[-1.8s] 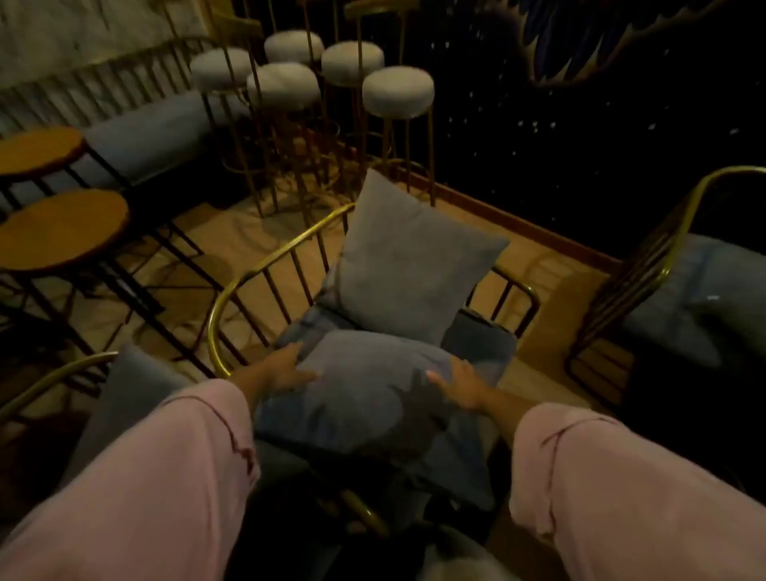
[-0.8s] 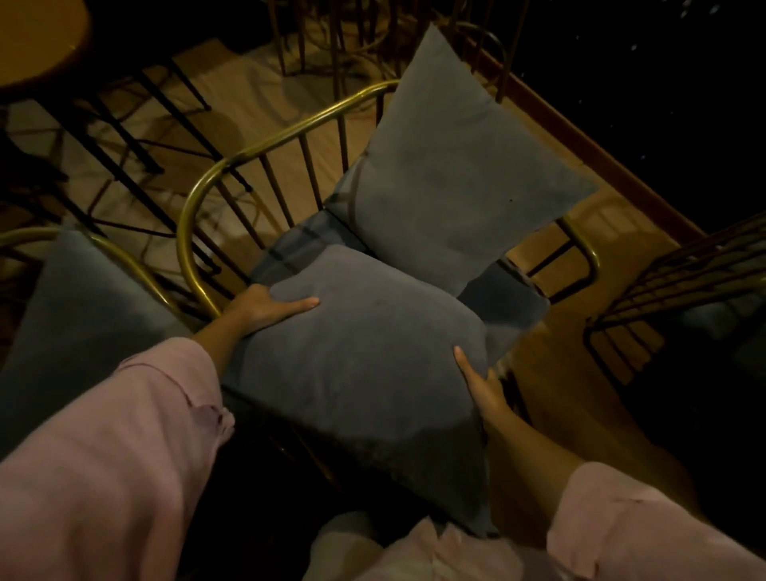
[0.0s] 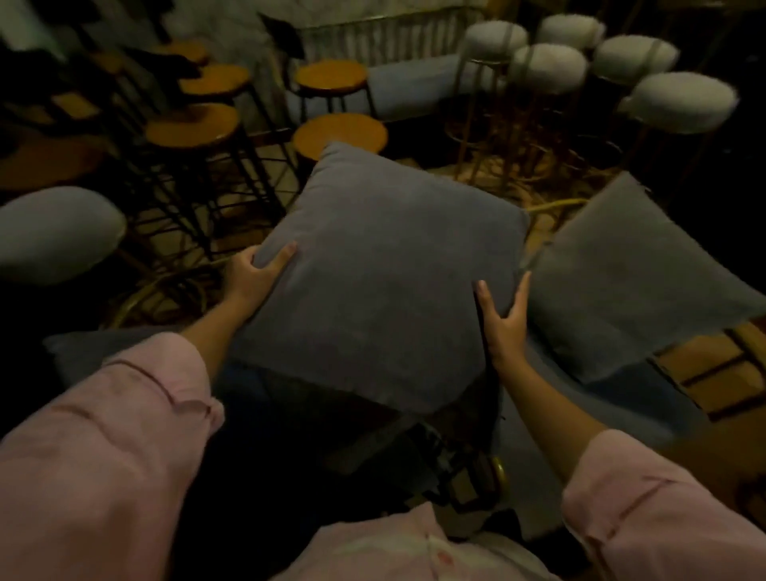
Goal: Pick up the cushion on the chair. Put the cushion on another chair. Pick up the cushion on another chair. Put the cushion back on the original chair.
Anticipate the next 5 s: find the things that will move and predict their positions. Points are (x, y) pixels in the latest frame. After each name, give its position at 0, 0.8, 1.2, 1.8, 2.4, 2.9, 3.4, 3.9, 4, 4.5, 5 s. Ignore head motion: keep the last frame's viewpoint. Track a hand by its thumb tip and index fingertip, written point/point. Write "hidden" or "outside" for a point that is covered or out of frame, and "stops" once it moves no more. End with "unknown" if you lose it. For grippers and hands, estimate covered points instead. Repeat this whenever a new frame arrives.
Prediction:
dark blue cushion: (389, 285) (281, 358) (259, 342) (259, 342) (259, 342) (259, 342) (259, 342) (259, 342) (259, 342) (259, 342) (266, 382)
smooth grey cushion: (628, 285) (628, 285) (628, 285) (628, 285) (616, 274) (583, 296) (568, 360) (564, 353) stops
left hand: (291, 246)/(277, 262) (219, 362)/(166, 374) (399, 276)/(376, 255) (553, 303)/(525, 298) (550, 290)/(539, 314) (520, 292)/(532, 302) (523, 342)/(507, 368) (512, 364)/(499, 372) (503, 337)/(491, 337) (284, 350)/(267, 351) (158, 398)/(159, 428)
right hand: (476, 285)/(523, 271) (324, 342)/(347, 303) (495, 295)/(523, 273) (667, 258)/(688, 248) (639, 271)/(681, 240) (646, 277)/(667, 277) (628, 328)/(640, 330) (619, 341)/(630, 330) (593, 329)/(598, 316) (396, 314)/(397, 295) (324, 304)/(345, 315)

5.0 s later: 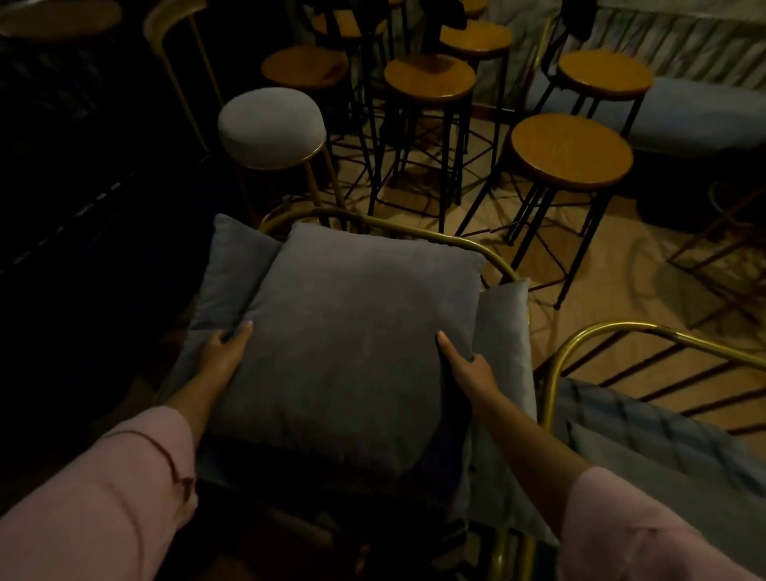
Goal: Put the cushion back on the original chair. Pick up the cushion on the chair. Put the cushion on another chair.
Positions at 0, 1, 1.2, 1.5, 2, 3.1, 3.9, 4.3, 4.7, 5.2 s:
dark blue cushion: (347, 347) (668, 322) outside outside (735, 385) (739, 395) stops
wrinkled grey cushion with tag: (505, 371) (505, 371) (505, 371) (505, 371) (505, 371) (505, 371) (437, 389) (462, 401) (730, 577) outside
left hand: (251, 320)/(241, 340) (630, 298)/(624, 285) outside outside outside/(730, 337) (396, 446)/(362, 435) (351, 364)/(340, 388) (365, 358)/(361, 375) (505, 435)/(484, 434) outside/(665, 507)
right hand: (437, 333)/(452, 351) outside outside outside outside (534, 416)/(542, 404) (495, 395)/(532, 383) (557, 426)/(586, 412) outside outside

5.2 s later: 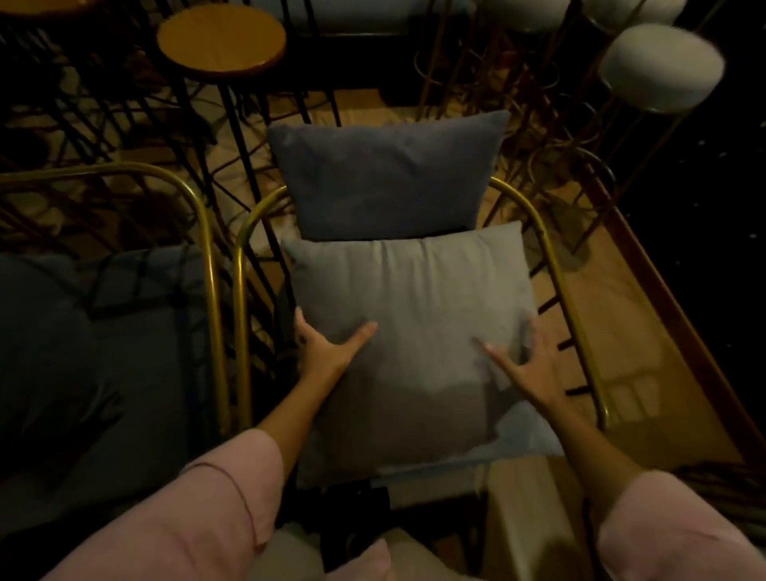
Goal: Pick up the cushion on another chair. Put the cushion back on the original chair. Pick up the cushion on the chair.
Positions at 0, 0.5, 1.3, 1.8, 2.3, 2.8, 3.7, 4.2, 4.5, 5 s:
wrinkled grey cushion with tag: (416, 353) (421, 351) outside outside outside outside outside outside (351, 336) (254, 325)
blue-grey cushion: (48, 353) (48, 353) (48, 353) (40, 384) (42, 382) (118, 390) (70, 404) stops
left hand: (373, 327)/(301, 309) (374, 349)/(313, 307) outside outside outside outside (86, 386)/(65, 368) (328, 332)/(300, 323) (339, 323)/(307, 331) (178, 288)/(192, 298)
right hand: (485, 343)/(527, 314) (444, 358)/(487, 319) (67, 367)/(112, 321) outside/(71, 342) outside/(67, 338) (29, 364)/(122, 355) (199, 341)/(223, 321) (472, 320)/(510, 342) (494, 315)/(525, 339) (427, 324)/(412, 323)

